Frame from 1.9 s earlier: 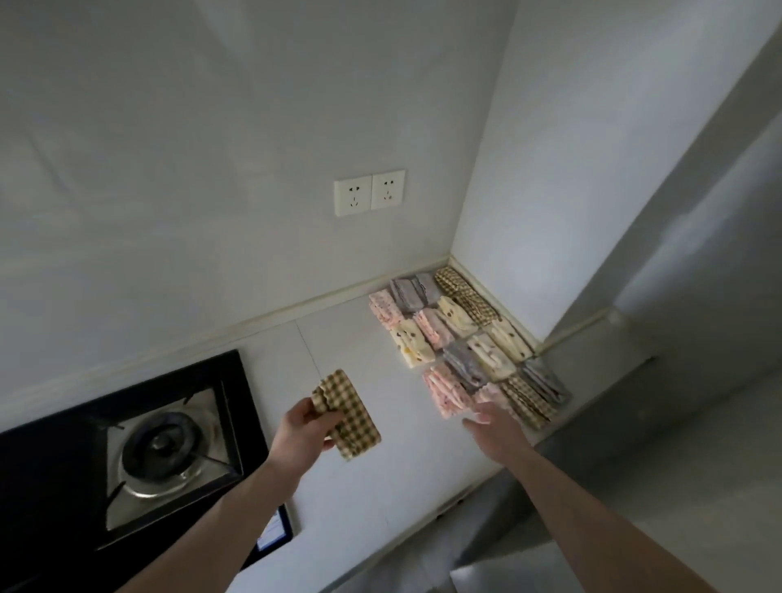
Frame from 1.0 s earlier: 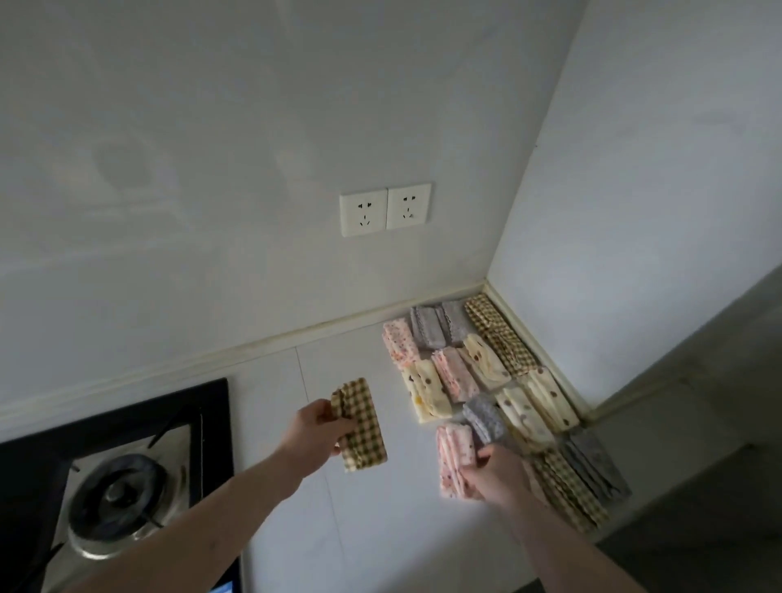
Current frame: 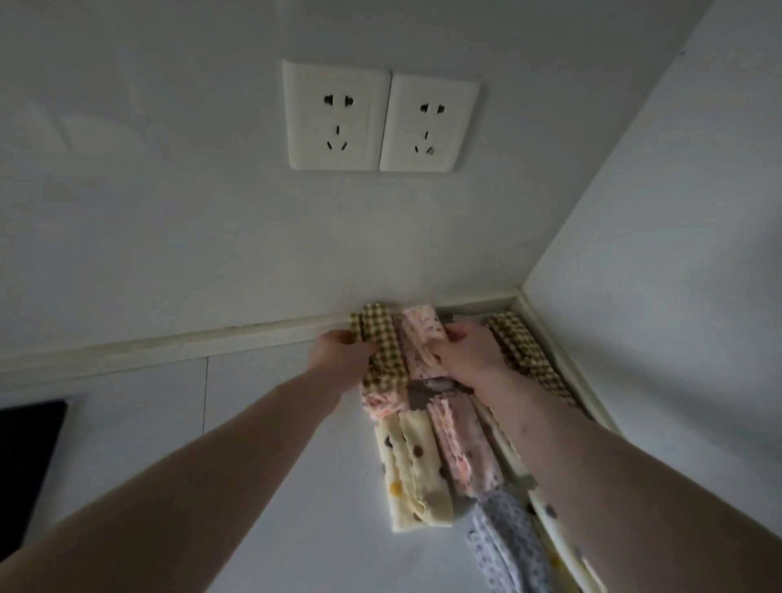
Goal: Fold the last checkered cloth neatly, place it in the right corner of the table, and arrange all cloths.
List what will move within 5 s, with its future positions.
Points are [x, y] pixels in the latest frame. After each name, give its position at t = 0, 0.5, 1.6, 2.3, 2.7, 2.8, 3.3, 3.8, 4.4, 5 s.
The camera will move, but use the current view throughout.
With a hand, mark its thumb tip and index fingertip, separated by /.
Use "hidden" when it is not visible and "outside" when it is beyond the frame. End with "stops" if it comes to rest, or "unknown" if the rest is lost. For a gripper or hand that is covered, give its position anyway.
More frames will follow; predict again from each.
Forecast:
brown checkered cloth: [381, 347] [401, 380] stops
pink floral cloth: [424, 341] [454, 372] stops
cream polka-dot cloth: [413, 470] [413, 470] [484, 341] [494, 334] [498, 362] stops
pink floral cloth: [466, 443] [466, 443] [554, 328] [529, 322] stops
gray dotted cloth: [511, 544] [511, 544] [511, 544] [511, 544] [511, 544] [521, 565] [462, 450] [388, 330] [392, 327] [394, 323]
cream polka-dot cloth: [562, 538] [562, 538] [562, 538] [562, 538] [562, 538] [578, 545] [543, 466] [434, 328] [451, 320] [451, 320]
cream polka-dot cloth: [501, 438] [501, 438] [501, 438] [501, 438] [501, 438] [501, 438] [501, 438] [501, 438] [501, 438] [523, 427]
brown checkered cloth: [550, 383] [550, 383] [550, 383] [550, 383] [550, 383] [550, 383] [550, 383] hidden hidden [551, 403]
left hand: [372, 341]/[370, 336] [367, 345]/[346, 351] [492, 336]/[477, 332] [493, 334]/[473, 295] [526, 513]/[473, 466] [537, 540]/[475, 491] [455, 425]/[455, 407] [397, 307]/[378, 303] [401, 329]/[366, 315] [546, 409]/[467, 409]
right hand: [431, 339]/[436, 327] [467, 361]/[475, 346] [550, 342]/[554, 336] [541, 341]/[546, 321] [587, 503]/[577, 480] [590, 533]/[592, 516] [544, 468]/[545, 468] [433, 326]/[440, 325] [503, 345]/[508, 324] [571, 424]/[550, 412]

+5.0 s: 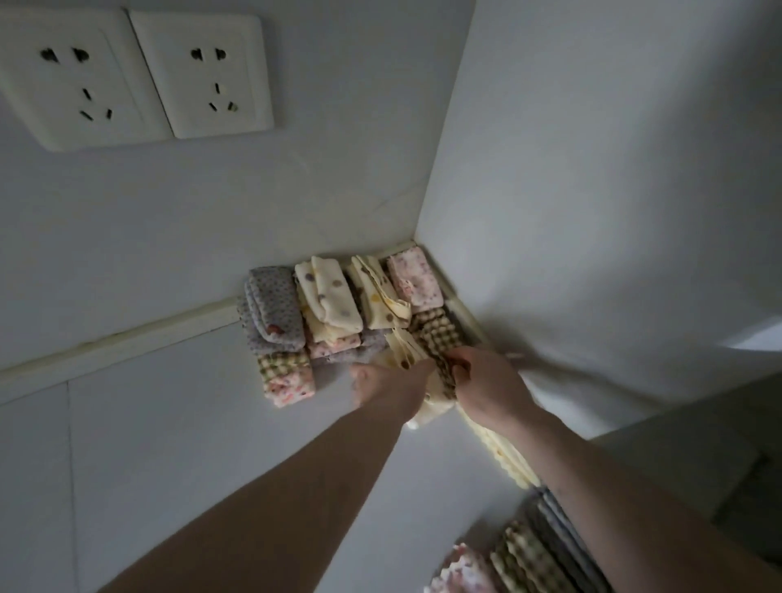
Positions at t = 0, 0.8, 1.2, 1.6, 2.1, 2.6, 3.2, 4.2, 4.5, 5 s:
cream polka-dot cloth: [418, 377] [372, 276] [380, 275] [370, 258] [373, 273] stops
brown checkered cloth: [442, 348] [440, 265] [405, 260] [417, 282] stops
pink floral cloth: [462, 573] [462, 573] [462, 573] [462, 573] [462, 573] outside [360, 462] [274, 304] [268, 301] [268, 301]
cream polka-dot cloth: [503, 450] [503, 450] [503, 450] [503, 450] [505, 439] [489, 438] [406, 423] [325, 292] [327, 285] [327, 285]
left hand: [433, 357]/[367, 371] [371, 259]/[348, 255] [379, 273]/[344, 238] [402, 298]/[405, 270] [503, 565]/[460, 492] [440, 542]/[429, 539] [351, 457]/[334, 433] [280, 310]/[256, 288] [276, 376]/[254, 319] outside/[512, 549]
right hand: [460, 364]/[445, 357] [453, 294]/[469, 274] [426, 281]/[422, 263] [472, 300]/[460, 281] [538, 444]/[527, 425] [502, 459]/[512, 427] [414, 444]/[422, 420] [350, 307]/[363, 292] [451, 407]/[448, 383] [587, 567]/[584, 536]

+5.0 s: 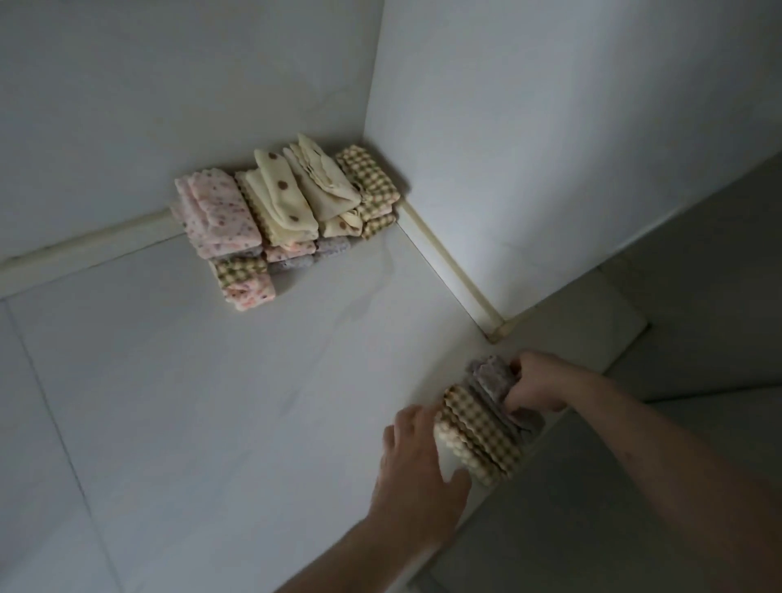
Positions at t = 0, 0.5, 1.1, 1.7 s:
brown checkered cloth: [478, 434] [364, 413] [333, 201] [327, 174]
gray dotted cloth: [501, 391] [406, 370] [381, 172] [364, 148]
left hand: [466, 461]/[451, 398] [352, 405]/[332, 374] [319, 169]/[298, 145] [331, 177]/[333, 162]
right hand: [509, 409]/[509, 391] [412, 374]/[414, 368] [395, 174]/[402, 167] [373, 165]/[380, 143]

